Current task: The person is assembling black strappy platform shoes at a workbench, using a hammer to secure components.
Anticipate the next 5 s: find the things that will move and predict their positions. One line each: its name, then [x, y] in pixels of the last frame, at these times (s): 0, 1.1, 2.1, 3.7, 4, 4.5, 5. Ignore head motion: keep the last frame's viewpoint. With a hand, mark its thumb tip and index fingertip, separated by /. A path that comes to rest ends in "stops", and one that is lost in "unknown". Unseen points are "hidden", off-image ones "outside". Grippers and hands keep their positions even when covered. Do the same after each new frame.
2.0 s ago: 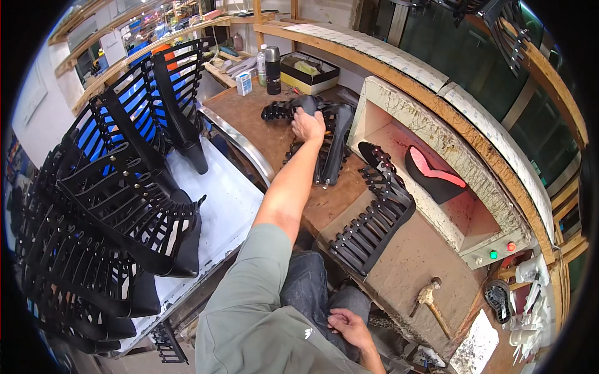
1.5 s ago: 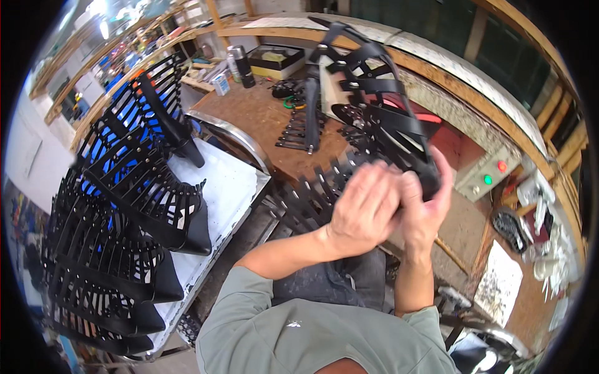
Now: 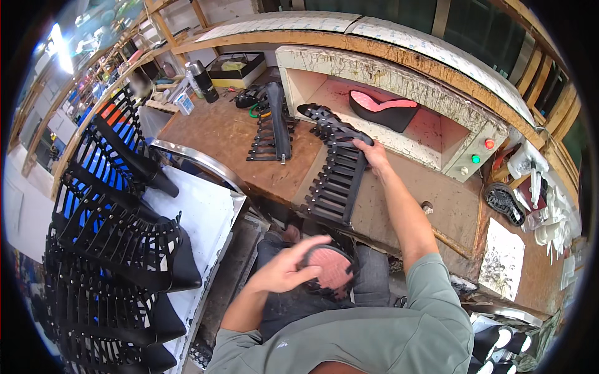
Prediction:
black strappy boot upper: [329, 269] [342, 277] [329, 282] [338, 254] [401, 242] [470, 281] [418, 300]
black strappy boot upper: [339, 164] [322, 201] [328, 159] stops
black wedge platform sole: [384, 110] [389, 188] [408, 180] [408, 180] [408, 180] [402, 182] [375, 214]
left hand: [319, 274]/[325, 240] [328, 267]/[333, 257] [314, 277]/[320, 271] [317, 250]/[307, 218] [386, 228]/[393, 197] [385, 159]/[369, 156] [367, 216]/[371, 180]
right hand: [353, 140]/[361, 142] [424, 199]/[436, 185] [349, 133]/[353, 130] [368, 273]/[375, 230] [428, 230]/[432, 218] [461, 237]/[461, 229] [403, 251]/[401, 251]

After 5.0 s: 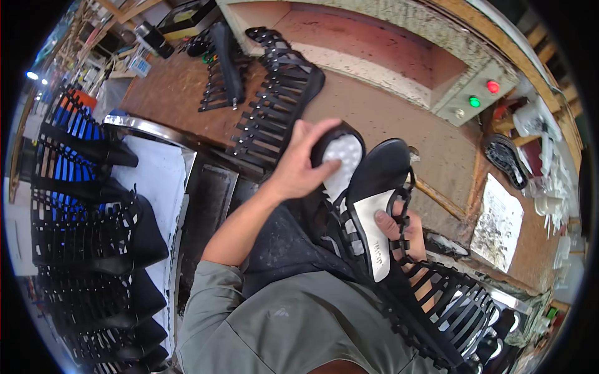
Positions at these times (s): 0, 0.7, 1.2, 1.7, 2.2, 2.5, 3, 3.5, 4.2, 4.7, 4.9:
black strappy boot upper: [393, 276] [383, 264] [387, 268] [379, 257] [377, 254] [374, 259] [380, 260] [393, 253] [384, 262] [377, 273] [378, 272]
black wedge platform sole: [339, 164] [342, 129] [348, 133] [343, 125] [346, 130] [347, 134] [351, 131] [357, 141] [352, 144] [354, 148] [353, 152]
left hand: [331, 165]/[333, 121] [345, 105]/[340, 88] [343, 124]/[355, 107] [350, 167]/[347, 103] [352, 159]/[352, 107] [350, 157]/[353, 111] [348, 165]/[346, 117] [353, 184]/[364, 119] [346, 183]/[356, 122] [352, 179]/[347, 128] [355, 180]/[348, 129]
right hand: [377, 213]/[375, 211] [364, 210]/[364, 206] [375, 220]/[371, 210] [374, 227]/[363, 207] [375, 229]/[363, 209] [365, 219]/[364, 210] [370, 227]/[364, 212] [369, 206]/[372, 209] [373, 227]/[366, 211] [363, 240]/[362, 223] [359, 242]/[359, 224]

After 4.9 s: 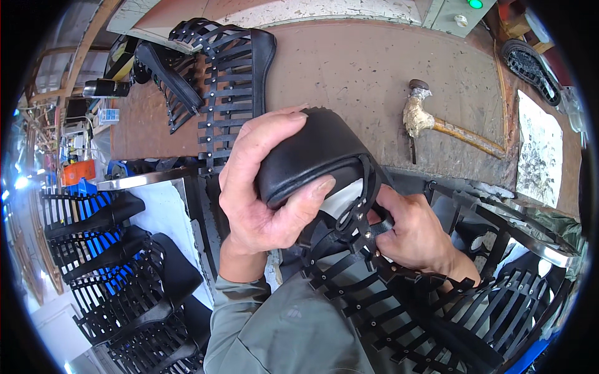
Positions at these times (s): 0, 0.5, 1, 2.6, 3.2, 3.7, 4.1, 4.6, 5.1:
black strappy boot upper: [393, 290] [406, 287] [462, 167] [352, 358] [354, 371] outside outside outside outside
black wedge platform sole: [309, 148] [324, 153] [315, 217] [294, 302] [294, 326] [296, 353] [300, 356] [311, 358] [301, 368]
left hand: [331, 182]/[292, 112] [326, 182]/[305, 119] [279, 208]/[238, 181] [281, 343]/[305, 266] [298, 364]/[312, 305] outside/[312, 339] outside/[319, 346] outside/[326, 348] outside/[318, 354]
right hand: [375, 233]/[370, 211] [380, 221]/[370, 209] [483, 202]/[469, 173] [335, 308]/[338, 305] [339, 327]/[340, 320] [329, 351]/[337, 350] [342, 351]/[348, 349] [351, 352]/[357, 345] [359, 364]/[345, 358]

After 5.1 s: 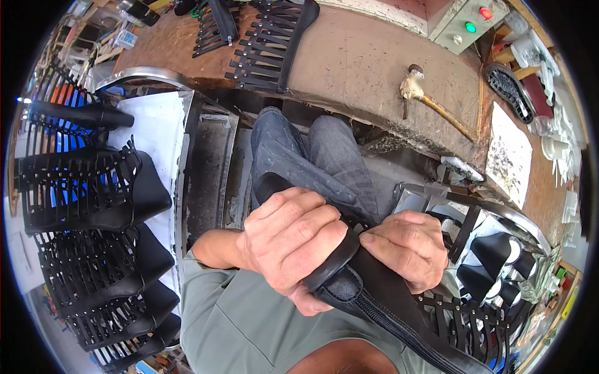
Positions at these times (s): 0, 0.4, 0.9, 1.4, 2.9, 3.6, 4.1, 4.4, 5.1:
black strappy boot upper: [393, 313] [418, 297] [442, 270] [395, 156] [376, 112] [203, 284] [204, 268] [252, 273] [256, 275]
black wedge platform sole: [314, 248] [324, 234] [341, 211] [317, 198] [314, 190] [286, 207] [287, 193] [318, 196] [315, 156]
left hand: [329, 302]/[337, 222] [357, 285]/[357, 210] [381, 260]/[387, 193] [355, 127]/[340, 125] [317, 120]/[322, 102] [224, 254]/[233, 207] [260, 178]/[287, 131] [260, 152]/[273, 116] [275, 183]/[307, 100]
right hand: [370, 265]/[364, 238] [387, 256]/[380, 228] [379, 247]/[374, 223] [355, 163]/[365, 136] [391, 115]/[373, 106] [293, 242]/[280, 175] [293, 229]/[302, 158] [349, 259]/[344, 199] [307, 216]/[322, 143]

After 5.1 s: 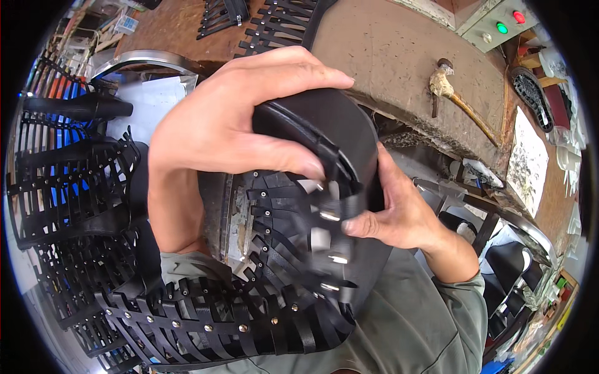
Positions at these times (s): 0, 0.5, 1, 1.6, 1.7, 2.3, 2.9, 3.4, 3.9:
black strappy boot upper: [276, 299] [245, 230] [379, 254] [375, 325] [376, 321] [384, 285] [338, 184] [379, 181] [439, 249]
black wedge platform sole: [346, 154] [317, 193] [297, 212] [353, 228] [355, 219] [330, 166] [276, 147] [306, 166] [381, 260]
left hand: [302, 190]/[347, 87] [294, 124]/[299, 104] [294, 137]/[329, 128] [352, 259]/[333, 179] [352, 255]/[332, 178] [327, 201]/[323, 146] [263, 116]/[280, 110] [318, 116]/[326, 127] [470, 237]/[494, 214]
right hand: [338, 230]/[352, 138] [306, 152]/[302, 156] [368, 164]/[364, 143] [373, 246]/[386, 174] [373, 239]/[391, 169] [359, 176]/[368, 123] [429, 183]/[441, 171] [486, 283]/[499, 297] [492, 279]/[500, 290]

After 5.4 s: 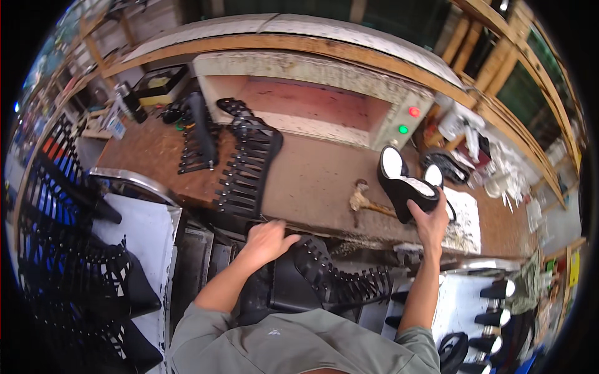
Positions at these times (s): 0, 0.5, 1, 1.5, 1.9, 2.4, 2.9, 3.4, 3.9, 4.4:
black strappy boot upper: [337, 280] [316, 270] [314, 264] [345, 291] [334, 321] [334, 333] [320, 336] [339, 321] [318, 320] [329, 320]
black wedge platform sole: [288, 285] [281, 291] [274, 297] [257, 305] [267, 303] [273, 318] [282, 315] [285, 311] [272, 303] [281, 311]
black wedge platform sole: [405, 189] [308, 100] [307, 106] [307, 106] [307, 106] [307, 106] [307, 106] [307, 106] [307, 106] hidden
wooden-handled hammer: [373, 205] [373, 205] [373, 205] [371, 208] [360, 229] [309, 293] [313, 317] [305, 287] [337, 286] [333, 296]
left hand: [298, 237]/[282, 228] [263, 246]/[261, 250] [259, 260]/[256, 251] [227, 282]/[244, 255] [240, 301]/[239, 252] [249, 313]/[246, 264] [243, 299]/[248, 260] [250, 291]/[251, 259] [258, 282]/[260, 240] [272, 273]/[273, 243]
right hand: [411, 199]/[433, 184] [335, 108]/[337, 101] [356, 153]/[356, 141] [370, 217]/[358, 194] [351, 210]/[343, 201] [302, 307]/[288, 291] [304, 335]/[294, 324] [297, 298]/[292, 277] [326, 306]/[310, 300] [325, 314]/[313, 308]

